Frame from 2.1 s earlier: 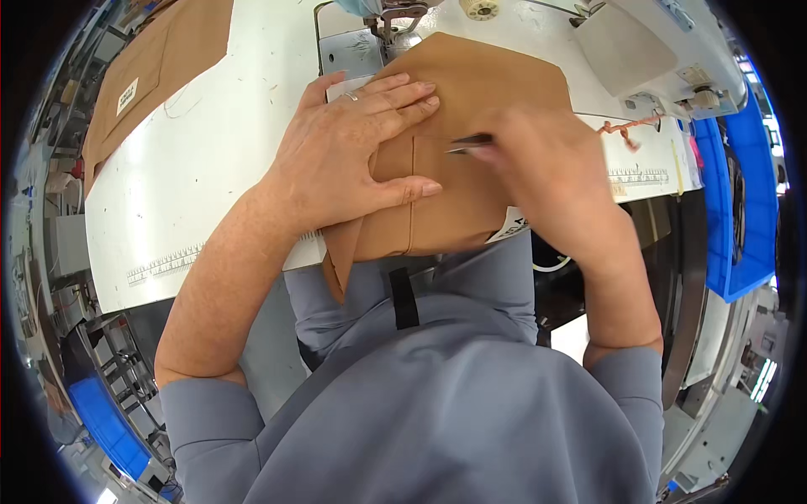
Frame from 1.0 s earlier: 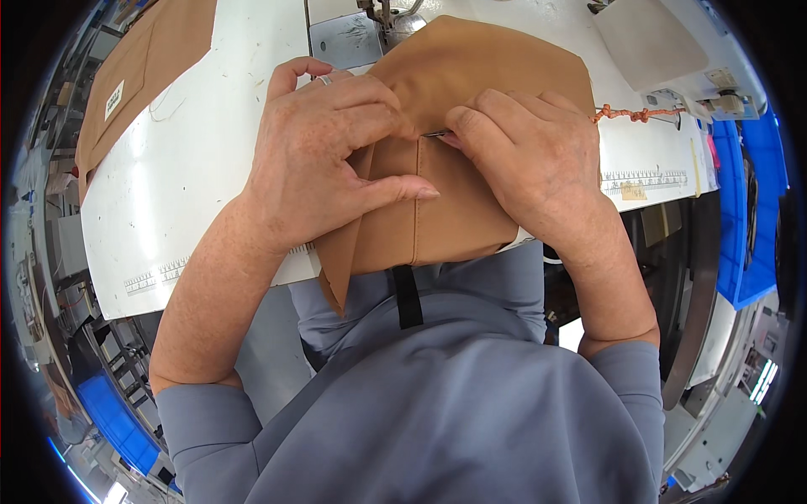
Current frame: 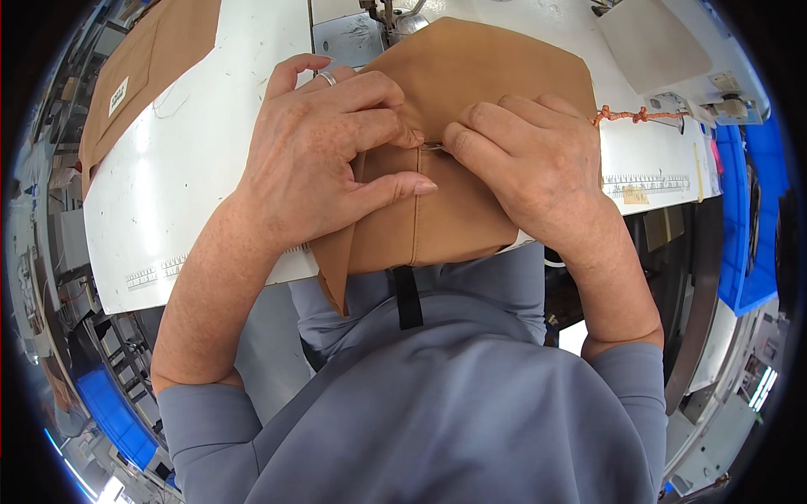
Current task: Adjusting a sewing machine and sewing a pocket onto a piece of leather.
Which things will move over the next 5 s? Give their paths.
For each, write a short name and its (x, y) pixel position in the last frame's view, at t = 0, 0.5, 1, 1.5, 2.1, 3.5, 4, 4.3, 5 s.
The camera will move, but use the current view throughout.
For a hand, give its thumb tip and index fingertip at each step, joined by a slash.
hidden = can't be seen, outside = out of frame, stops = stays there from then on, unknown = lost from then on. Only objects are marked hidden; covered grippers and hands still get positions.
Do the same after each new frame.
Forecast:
brown fabric piece with pocket and white label: (451, 161) (449, 160) (447, 161) (445, 161) (459, 154) (460, 190) (427, 263) (423, 278) (404, 287)
black thread snips with orange cord: (436, 147) (437, 147) (437, 142) (434, 146) (534, 95) (635, 102) stops
right hand: (468, 154)/(472, 143) (471, 158)/(471, 142) (468, 151)/(466, 135) (468, 153)/(471, 145) (494, 100)/(514, 78) (616, 89)/(633, 79) (612, 90)/(622, 83) stops

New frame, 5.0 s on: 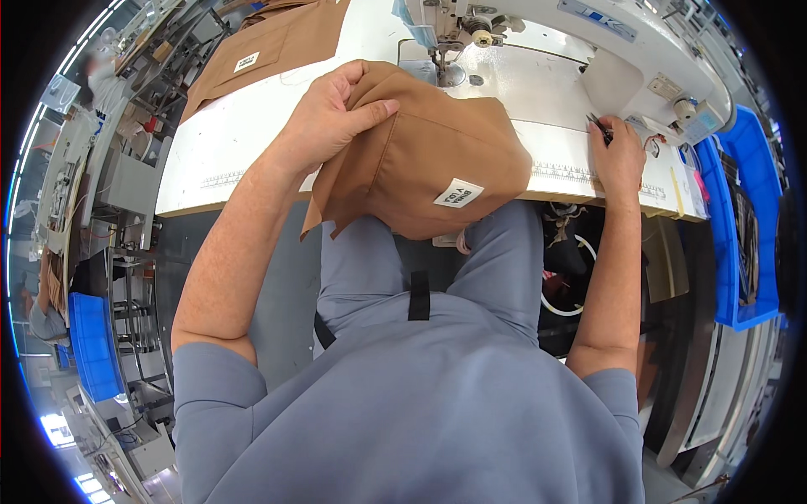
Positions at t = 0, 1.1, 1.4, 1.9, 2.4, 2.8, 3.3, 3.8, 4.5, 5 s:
brown fabric piece with pocket and white label: (422, 151) (242, 39) (276, 21) (214, 18) (268, 70) (267, 65) (266, 56) stops
black thread snips with orange cord: (603, 130) (607, 136) (608, 142) (614, 146) (614, 144) (612, 142) (603, 136) stops
left hand: (399, 109)/(399, 82) outside (270, 18)/outside outside/(186, 9) (273, 45)/(256, 39) (284, 55)/(281, 51) (364, 51)/(369, 37) (425, 98)/(429, 73) (423, 101)/(424, 70) (423, 102)/(434, 75)
right hand: (593, 127)/(602, 122) (599, 132)/(608, 126) (600, 138)/(607, 130) (605, 137)/(609, 130) (604, 135)/(608, 127) (601, 136)/(606, 127) (593, 128)/(596, 118) (473, 80)/(487, 91) (459, 77)/(472, 83) (455, 72)/(469, 78)

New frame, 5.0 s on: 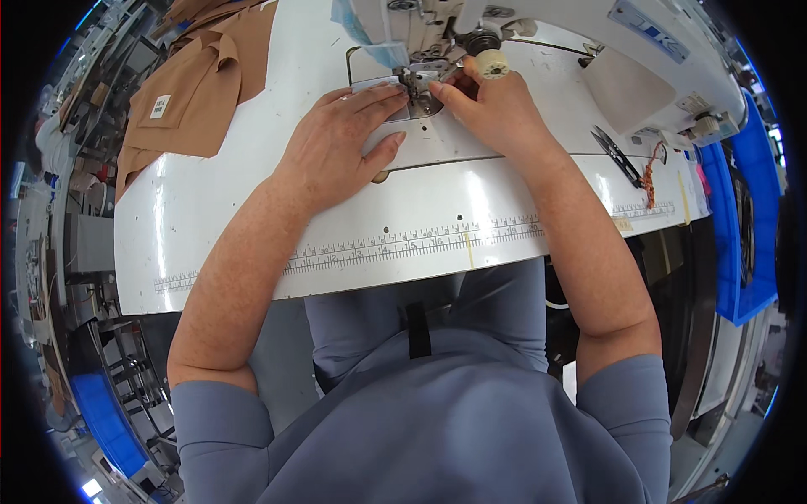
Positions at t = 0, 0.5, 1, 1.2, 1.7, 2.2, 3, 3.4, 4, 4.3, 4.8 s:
left hand: (393, 137)/(402, 95) (394, 133)/(397, 89) (391, 132)/(392, 83) (391, 132)/(398, 84) (391, 133)/(393, 87) (383, 133)/(382, 82) (345, 141)/(354, 111) (473, 243)/(552, 204) (497, 245)/(555, 222) (521, 247)/(566, 222) (575, 122)/(574, 133)
right hand: (430, 88)/(446, 89) (439, 85)/(454, 85) (437, 88)/(451, 87) (439, 88)/(453, 87) (440, 93)/(452, 93) (454, 94)/(467, 95) (658, 261)/(657, 261) (613, 225)/(614, 224) (628, 237)/(632, 237) (637, 289)/(631, 281) (622, 315)/(611, 283)

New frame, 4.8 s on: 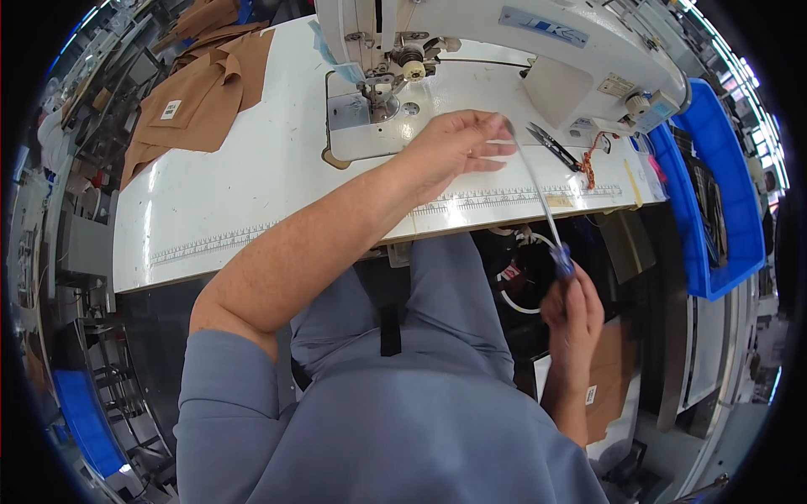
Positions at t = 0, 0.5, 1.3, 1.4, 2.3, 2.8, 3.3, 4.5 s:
long screwdriver with blue and red handle: (552, 227) (483, 173) (499, 199) (499, 197) (489, 182) (480, 166) (478, 164) (477, 156)
left hand: (499, 113)/(508, 127) (473, 118)/(478, 116) (496, 151)/(499, 155) (495, 150)/(498, 154) (479, 130)/(484, 133) (462, 110)/(471, 114) (461, 109)/(472, 111) (460, 104)/(463, 100)
right hand: (572, 284)/(560, 258) (509, 204)/(490, 200) (442, 60)/(444, 46) (441, 59)/(443, 45) (483, 112)/(483, 105) (480, 207)/(487, 181) (483, 205)/(486, 181) (480, 197)/(490, 172)

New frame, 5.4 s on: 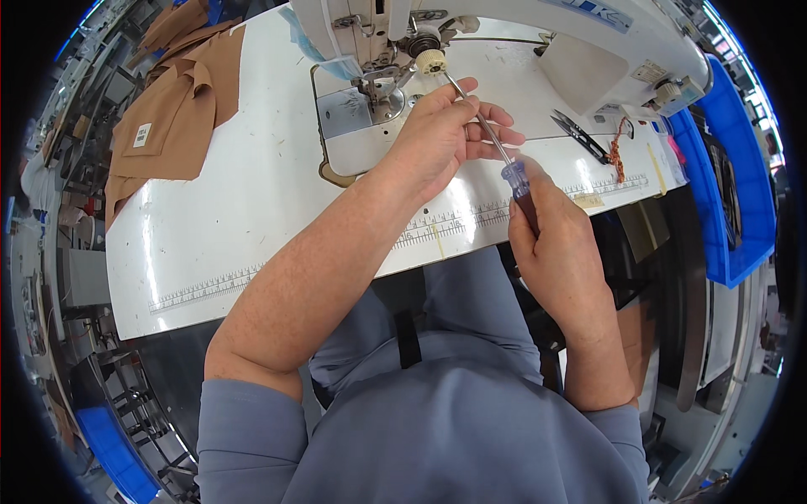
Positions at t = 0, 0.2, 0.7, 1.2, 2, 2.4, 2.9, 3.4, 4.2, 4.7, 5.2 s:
long screwdriver with blue and red handle: (504, 154) (503, 156) (506, 155) (510, 157) (459, 115) (450, 147) (449, 148) (447, 148) (428, 128) (434, 159) (532, 198)
left hand: (474, 93)/(477, 87) (472, 93)/(474, 86) (477, 115)/(444, 87) (500, 127)/(442, 85) (546, 206)/(538, 158) (561, 267)/(562, 225) (558, 266)/(559, 218) (554, 262)/(559, 214) (561, 298)/(549, 230) (553, 327)/(555, 275) (550, 223)/(536, 173)
right hand: (516, 208)/(526, 159) (515, 210)/(526, 158) (517, 207)/(527, 156) (523, 208)/(531, 158) (519, 233)/(516, 193) (473, 218)/(476, 174) (464, 233)/(464, 189) (459, 225)/(455, 181) (455, 262)/(440, 222) (475, 264)/(464, 224) (530, 236)/(529, 188)

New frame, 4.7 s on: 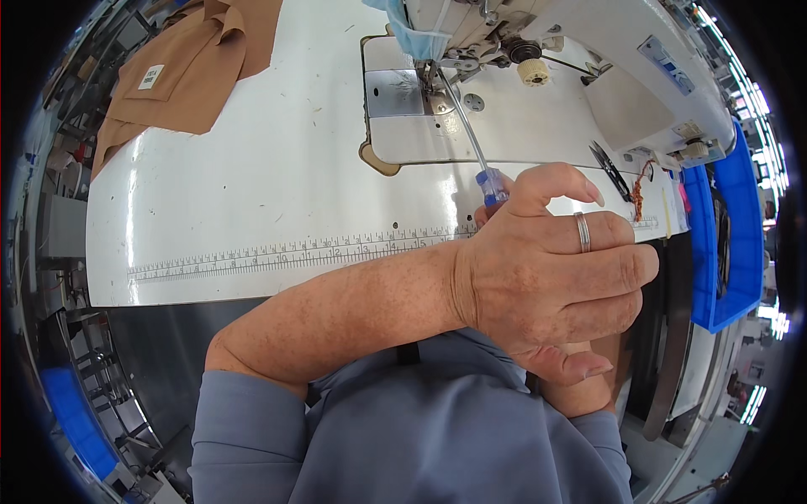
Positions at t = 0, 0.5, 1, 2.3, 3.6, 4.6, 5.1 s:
long screwdriver with blue and red handle: (483, 164) (568, 223) (543, 189) (543, 186) (542, 187) (539, 188) hidden
left hand: (591, 353)/(600, 304) (599, 254)/(596, 204) (546, 156)/(487, 85) (544, 143)/(466, 78) (545, 151)/(466, 78) (546, 175)/(473, 84) (546, 175)/(474, 84)
right hand: (507, 279)/(500, 236) (561, 259)/(566, 212) (539, 241)/(563, 192) stops

